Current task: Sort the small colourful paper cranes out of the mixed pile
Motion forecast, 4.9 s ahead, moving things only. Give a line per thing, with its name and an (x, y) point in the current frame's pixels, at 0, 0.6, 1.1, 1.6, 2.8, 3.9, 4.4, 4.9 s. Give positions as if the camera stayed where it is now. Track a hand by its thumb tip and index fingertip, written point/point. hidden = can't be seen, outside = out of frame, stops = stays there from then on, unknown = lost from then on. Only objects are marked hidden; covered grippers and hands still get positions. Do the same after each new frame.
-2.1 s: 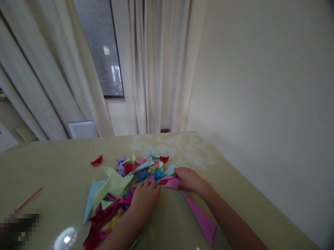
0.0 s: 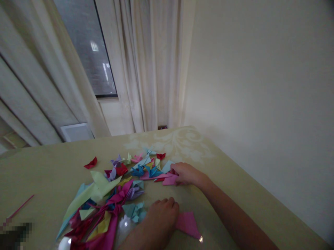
pink paper plane: (186, 224) (180, 218) (180, 225) (180, 225) (169, 171) (167, 158) (159, 156) (183, 206)
pink paper plane: (168, 179) (168, 179) (168, 179) (168, 179) hidden hidden hidden (148, 177)
left hand: (174, 222)/(178, 216) (166, 219)/(172, 209) (169, 212)/(174, 211) (171, 210)/(175, 208) (160, 177)/(162, 171) (162, 177)/(162, 156) (155, 168)/(160, 165) (177, 201)/(173, 214)
right hand: (176, 185)/(173, 175) (176, 183)/(173, 176) (176, 183)/(172, 176) (176, 184)/(172, 176) (178, 179)/(177, 177) (164, 161)/(165, 159) (166, 157)/(171, 147) (176, 151)/(176, 149)

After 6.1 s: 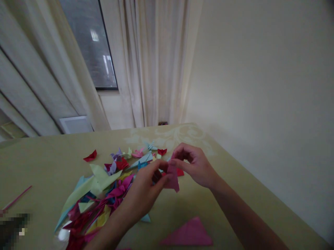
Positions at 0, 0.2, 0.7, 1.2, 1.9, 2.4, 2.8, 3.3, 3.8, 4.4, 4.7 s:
pink paper plane: (190, 235) (190, 235) (190, 235) (190, 235) (190, 235) (190, 235) (190, 235) (190, 235) (190, 235) (190, 235) outside
pink paper plane: (172, 176) (177, 178) (185, 200) (191, 236) (191, 236) (191, 236) (191, 236) (191, 236) (191, 236) (191, 236) (197, 247)
red paper plane: (180, 172) (180, 172) (180, 172) (172, 175) (168, 168) (170, 178) (170, 196) (190, 202) (194, 209) (191, 225) (191, 228)
left hand: (171, 175)/(170, 169) (173, 171)/(169, 172) (168, 196)/(170, 199) (159, 221)/(167, 224) (168, 177)/(169, 171) (168, 181)/(166, 183) (166, 183)/(169, 192) (163, 181)/(166, 181) (170, 201)/(172, 207) (170, 222)/(174, 226) outside/(177, 232)
right hand: (169, 160)/(174, 160) (166, 173)/(166, 164) (174, 167)/(175, 167) (177, 180)/(175, 170) (167, 179)/(163, 177) (171, 166)/(171, 168) (167, 175)/(164, 168) (169, 183)/(161, 178) (173, 165)/(170, 159) (173, 170)/(169, 161) (174, 170)/(169, 161)

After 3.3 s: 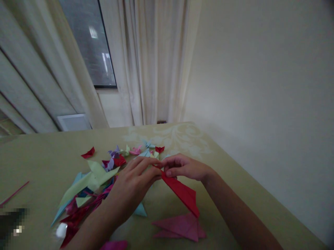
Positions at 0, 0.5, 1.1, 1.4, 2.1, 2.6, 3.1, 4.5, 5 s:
pink paper plane: (170, 235) (170, 235) (170, 235) (204, 237) (204, 234) (201, 228) stops
pink paper plane: (181, 226) (181, 226) (181, 226) (189, 236) (192, 233) (162, 223) stops
red paper plane: (183, 193) (188, 202) (186, 218) (186, 221) (187, 220) (187, 215) (184, 221) stops
light blue paper plane: hidden (165, 163) (165, 164) (165, 165) (168, 168) (186, 157) (182, 186) (180, 209) (180, 209)
blue paper crane: (150, 175) (150, 175) (150, 175) (150, 175) (150, 175) (150, 175) hidden (182, 159) (204, 148)
blue paper crane: (140, 164) (140, 164) (140, 164) (140, 164) (140, 164) (140, 164) (140, 164) (143, 164) (153, 157)
left hand: (159, 175)/(162, 176) (166, 195)/(168, 201) (165, 216)/(170, 220) (177, 246)/(172, 225) (172, 237)/(173, 224) (169, 228)/(172, 221) (173, 198)/(169, 184) (147, 167)/(150, 162) (150, 160)/(151, 159)
right hand: (165, 177)/(158, 173) (170, 162)/(167, 156) (171, 167)/(166, 158) (171, 167)/(166, 158) (177, 170)/(173, 164) (194, 166)/(185, 153) (188, 181)/(182, 177) (177, 157)/(179, 159) (182, 143)/(181, 139)

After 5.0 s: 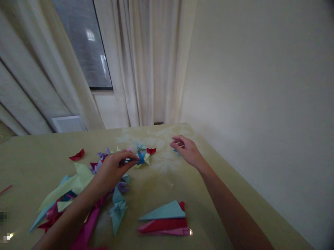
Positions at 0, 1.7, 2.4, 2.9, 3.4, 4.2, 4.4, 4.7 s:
blue paper crane: (141, 158) (177, 149) stops
yellow paper boat: hidden (174, 162) (173, 170) stops
pale green paper boat: (147, 158) (148, 164) (154, 160) (171, 155) (189, 167) stops
light blue paper crane: (118, 210) (118, 210) (118, 210) (118, 210) (124, 218) (155, 160) (168, 151) (171, 150)
light blue paper plane: (129, 159) (129, 159) (129, 159) (129, 159) (129, 159) (137, 158) (138, 158) (136, 162)
left hand: (137, 161)/(139, 161) (141, 165)/(152, 160) (157, 167)/(153, 159) (152, 179)/(151, 172) (123, 208)/(129, 207) (155, 158)/(156, 149) (136, 160)/(140, 155) (124, 170)/(130, 160)
right hand: (171, 144)/(171, 140) (178, 160)/(178, 161) (156, 162)/(156, 160) (175, 155)/(174, 156) (193, 164)/(192, 164) (160, 162)/(161, 160) (172, 152)/(173, 151) (175, 152)/(173, 146)

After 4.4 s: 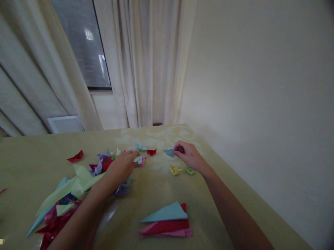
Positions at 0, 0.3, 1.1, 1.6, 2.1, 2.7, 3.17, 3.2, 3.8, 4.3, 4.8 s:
light blue paper plane: (139, 160) (136, 163) (137, 160) (162, 186) outside stops
pink paper plane: (143, 162) (143, 162) (143, 162) (141, 162) (138, 158) (160, 207) (166, 230) stops
purple paper crane: (123, 189) (123, 189) (123, 189) (123, 189) (123, 189) (120, 193) (142, 182) (146, 180) (179, 149) (174, 156) (174, 156)
magenta paper crane: hidden hidden hidden hidden hidden hidden hidden hidden hidden (117, 181) (154, 168)
magenta paper crane: hidden hidden hidden hidden hidden hidden hidden hidden hidden (126, 172) (140, 172)
left hand: (136, 162)/(140, 156) (124, 171)/(130, 161) (128, 160)/(129, 163) (136, 164)/(138, 165) (129, 164)/(131, 162) (129, 183)/(127, 178) (137, 174)/(139, 175) (141, 172)/(143, 173) (114, 189)/(111, 183) (127, 170)/(126, 174) (145, 160)/(149, 158)
right hand: (173, 153)/(174, 153) (176, 154)/(173, 147) (172, 149)/(170, 145) (166, 181)/(164, 179) (163, 202)/(167, 198) (162, 195)/(161, 194) (152, 189)/(150, 173) (151, 185)/(149, 167) (183, 150)/(182, 149) (180, 148)/(179, 143) (157, 168)/(156, 171)

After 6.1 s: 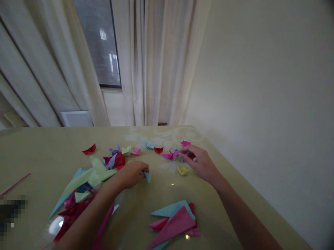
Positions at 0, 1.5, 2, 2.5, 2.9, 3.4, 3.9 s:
light blue paper boat: (147, 176) (173, 179) stops
red paper crane: (120, 160) (120, 160) (132, 162) (142, 163) (167, 173) (191, 152) hidden
pale green paper crane: (126, 151) (126, 151) (126, 151) (126, 151) (126, 151) (135, 161) (148, 169)
left hand: (143, 175)/(148, 176) (170, 176)/(166, 177) (144, 158)/(144, 157) (144, 161)/(146, 162) (163, 164)/(167, 162) (129, 159)/(132, 159) (144, 163)/(148, 162)
right hand: (180, 155)/(179, 153) (168, 173)/(163, 166) (174, 183)/(171, 184) (167, 175)/(166, 163) (167, 172)/(166, 170) (197, 148)/(197, 143) (170, 166)/(166, 156)

